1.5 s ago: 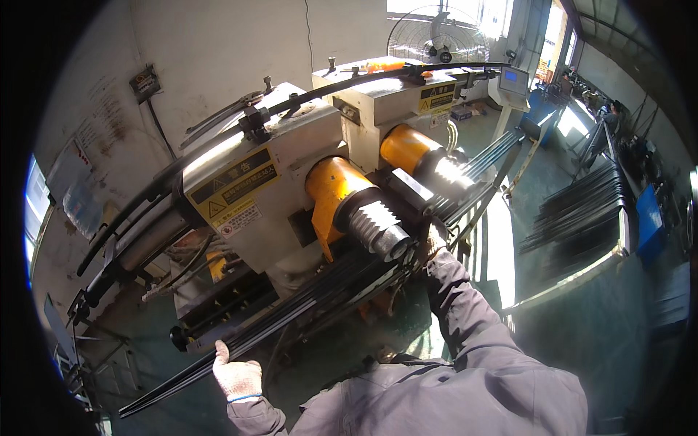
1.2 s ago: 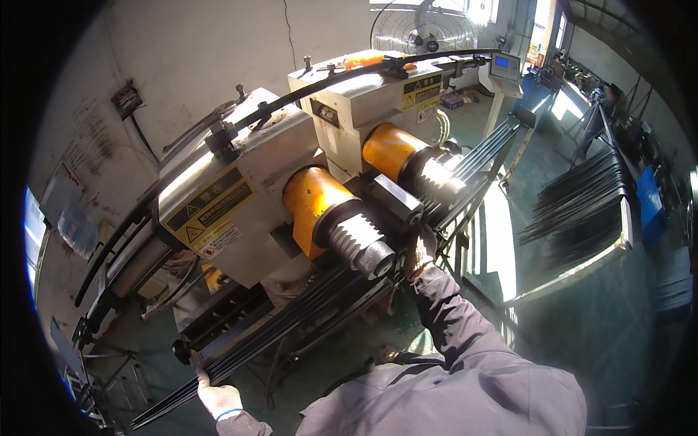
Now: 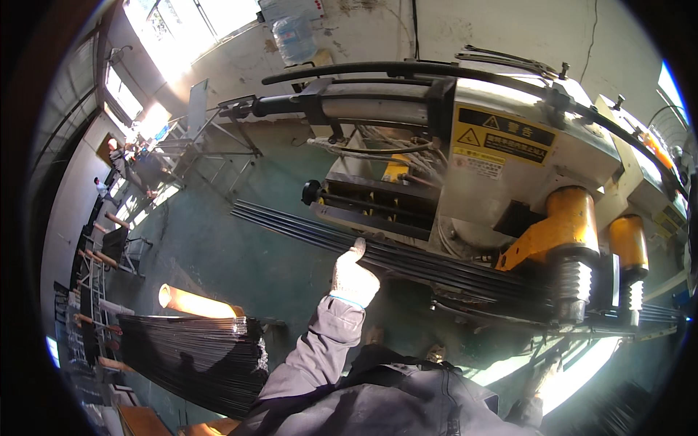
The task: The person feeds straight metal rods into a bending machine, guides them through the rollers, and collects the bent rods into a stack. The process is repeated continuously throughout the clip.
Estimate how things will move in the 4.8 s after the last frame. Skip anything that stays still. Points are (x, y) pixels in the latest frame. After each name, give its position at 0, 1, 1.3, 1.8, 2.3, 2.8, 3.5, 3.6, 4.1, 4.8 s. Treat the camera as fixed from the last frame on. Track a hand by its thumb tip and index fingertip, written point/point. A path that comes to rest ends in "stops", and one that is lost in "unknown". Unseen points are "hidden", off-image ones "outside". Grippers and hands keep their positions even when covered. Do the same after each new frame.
bundle of dark metal rods: (523, 291) (523, 297) (525, 311) (480, 319) (550, 295) (560, 289) (573, 297) (575, 297) (591, 306) (584, 303)
left hand: (358, 240)/(371, 239) (232, 201)/(243, 196) (231, 220)/(246, 213) (368, 286)/(381, 283) (383, 265)/(400, 261) (335, 230)/(329, 258) (393, 115)/(401, 114) (412, 98)/(406, 88) (604, 104)/(607, 86) (644, 147)/(642, 144)
right hand: (551, 354)/(551, 351) (476, 383)/(468, 385) (481, 360)/(474, 366) (514, 356)/(511, 355) (547, 351)/(545, 348) (585, 301)/(578, 295) (592, 292)/(588, 281) (594, 285)/(594, 274) (600, 288)/(600, 275) (582, 288)/(588, 272)

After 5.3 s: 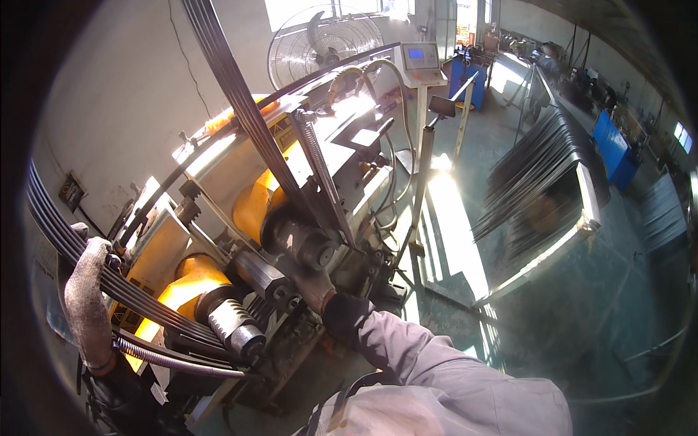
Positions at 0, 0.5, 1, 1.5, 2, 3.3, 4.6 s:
left hand: (87, 248)/(97, 245) (65, 237)/(68, 223) (89, 268)/(99, 271) (95, 277)/(87, 262) (96, 282)/(101, 276) outside outside
right hand: (286, 264)/(283, 254) (282, 264)/(277, 262) (290, 278)/(285, 271) (294, 277)/(288, 271) (302, 275)/(293, 269) unknown

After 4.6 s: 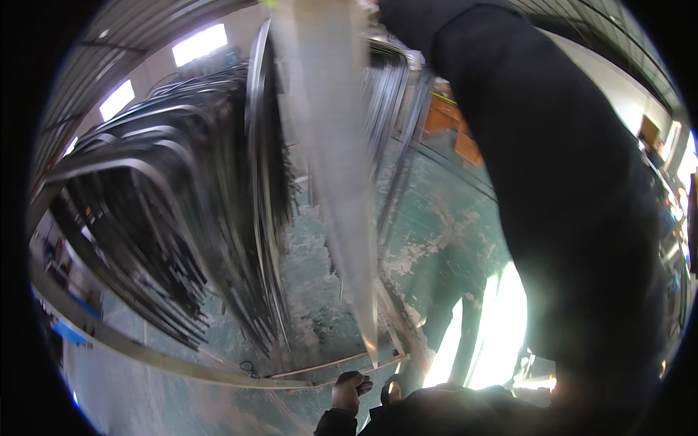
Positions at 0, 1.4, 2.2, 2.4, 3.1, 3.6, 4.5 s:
bundle of dark metal rods: hidden hidden (609, 348) (604, 346) (607, 381) hidden hidden
left hand: (360, 376)/(361, 374) (560, 396)/(554, 393) (598, 391)/(597, 392) (590, 393)/(587, 394) (610, 401)/(609, 403) unknown
right hand: (326, 7)/outside (578, 397)/(577, 401) (589, 428)/outside (585, 422)/(581, 430) unknown

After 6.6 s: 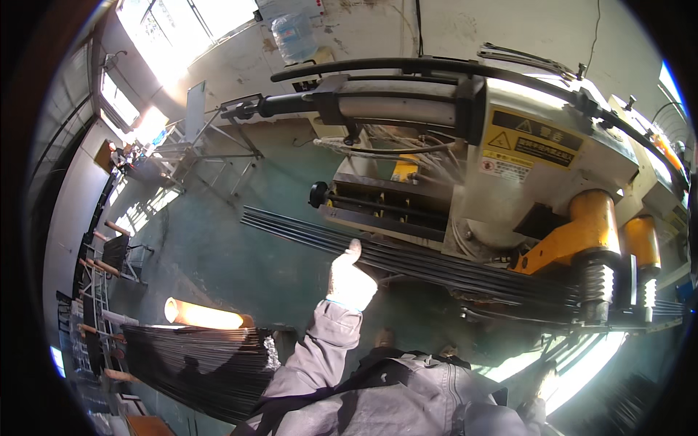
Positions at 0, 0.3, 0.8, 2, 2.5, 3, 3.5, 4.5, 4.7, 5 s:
bundle of dark metal rods: (534, 291) (508, 285) (535, 296) (534, 293) (591, 292) (585, 290) (616, 317) (613, 312) stops
left hand: (357, 246)/(373, 244) (247, 211)/(259, 209) (238, 210)/(252, 203) (399, 271)/(415, 273) (346, 248)/(351, 270) (330, 215)/(333, 205) (551, 66)/(527, 35) unknown
right hand: (561, 357)/(557, 357) (494, 387)/(489, 392) (489, 381)/(486, 384) (545, 350)/(540, 351) (612, 319)/(608, 307) (592, 293)/(588, 288) (616, 291)/(618, 279) (608, 298)/(617, 278) (605, 300)/(614, 279) (608, 296)/(612, 279)

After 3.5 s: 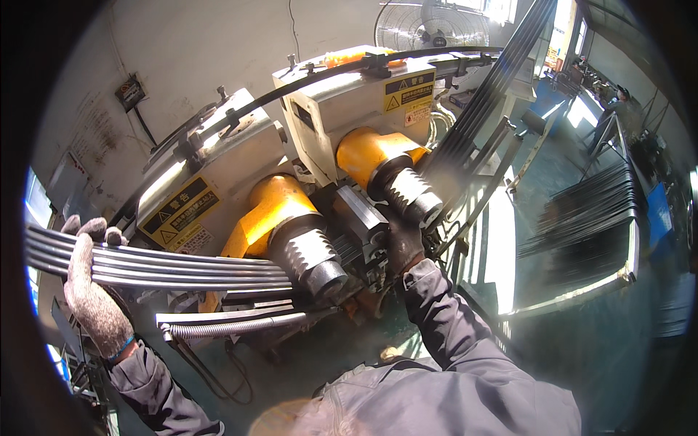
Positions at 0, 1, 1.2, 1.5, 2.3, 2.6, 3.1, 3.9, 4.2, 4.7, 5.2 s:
bundle of dark metal rods: (354, 259) (353, 256) (351, 254) (351, 253) (353, 253) (353, 254) (350, 249) (362, 260) (408, 351) outside hidden
left hand: (82, 236)/(80, 217) (220, 121)/(225, 107) (221, 115)/(225, 107) (221, 118)/(225, 107) (183, 102)/(192, 93) (180, 152)/(194, 129) (168, 155)/(189, 135) (186, 165)/(192, 151) outside unknown
right hand: (383, 218)/(377, 206) (391, 225)/(378, 206) (392, 229)/(381, 207) (389, 224)/(378, 209) (381, 222)/(376, 214) (380, 234)/(374, 230) (380, 235)/(374, 235) (384, 233)/(373, 230) (415, 259)/(409, 254) outside unknown

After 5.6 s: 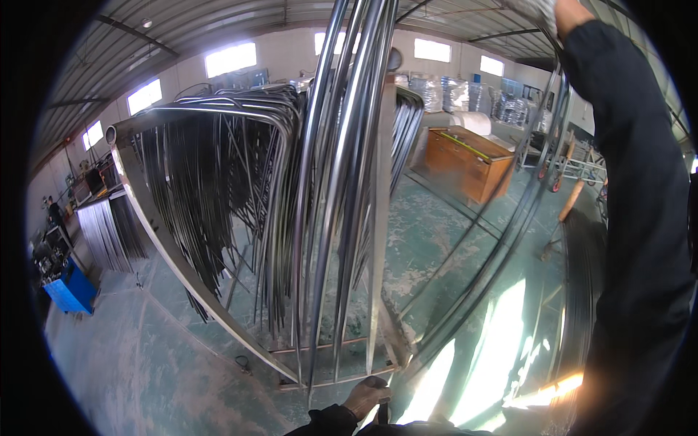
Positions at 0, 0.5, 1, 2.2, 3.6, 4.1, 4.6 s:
bundle of dark metal rods: (365, 65) (342, 71) hidden hidden hidden hidden hidden
bundle of dark metal rods: hidden hidden hidden hidden (589, 344) (593, 379) hidden
left hand: (390, 390)/(388, 388) (379, 392)/(379, 394) (392, 387)/(392, 386) (562, 416)/(560, 414) (573, 408)/(568, 410) (594, 384)/(593, 389) (642, 394)/(641, 398)
right hand: outside (370, 60)/(375, 52) (487, 380)/(492, 369) (563, 408)/(560, 410) (571, 411)/(571, 413) unknown

